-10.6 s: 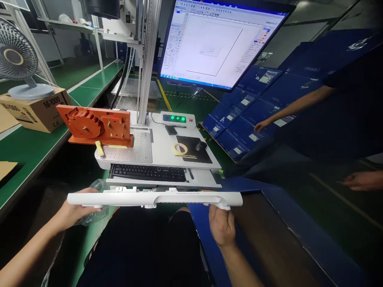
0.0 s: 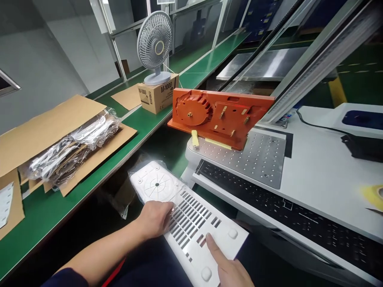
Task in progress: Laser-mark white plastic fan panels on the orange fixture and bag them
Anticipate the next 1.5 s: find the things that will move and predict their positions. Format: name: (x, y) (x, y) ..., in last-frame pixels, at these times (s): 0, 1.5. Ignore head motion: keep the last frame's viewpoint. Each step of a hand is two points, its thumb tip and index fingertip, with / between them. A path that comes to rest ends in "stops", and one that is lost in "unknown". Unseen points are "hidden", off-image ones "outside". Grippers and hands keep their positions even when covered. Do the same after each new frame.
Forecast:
white plastic fan panel: (183, 219) (171, 188)
clear plastic bag: (148, 179) (187, 191)
left hand: (168, 215)/(172, 213) (185, 227)/(200, 208)
right hand: (202, 234)/(197, 232) (193, 232)/(184, 221)

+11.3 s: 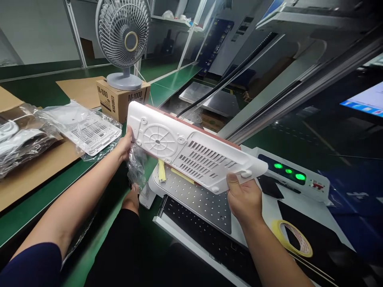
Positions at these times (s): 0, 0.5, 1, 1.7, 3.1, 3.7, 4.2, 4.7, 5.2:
clear plastic bag: hidden (132, 163) (132, 159) (128, 157) (145, 171) (119, 185) (98, 191) (106, 187) (102, 192)

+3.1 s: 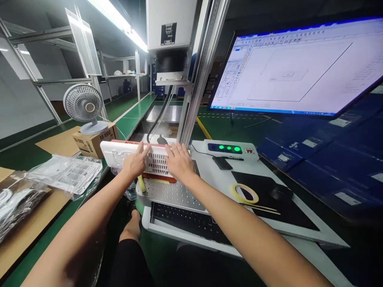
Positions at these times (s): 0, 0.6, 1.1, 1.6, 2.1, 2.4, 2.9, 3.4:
clear plastic bag: (127, 190) (112, 213) (94, 229) (101, 221) (99, 229) (100, 229) (100, 230) (97, 232)
left hand: (141, 161)/(148, 145) (96, 210)/(92, 199) (87, 209)/(86, 209) (83, 207)/(81, 210) stops
right hand: (164, 156)/(165, 145) (205, 238)/(201, 229) (204, 225)/(206, 218) (212, 215)/(211, 217) (213, 216)/(215, 208) stops

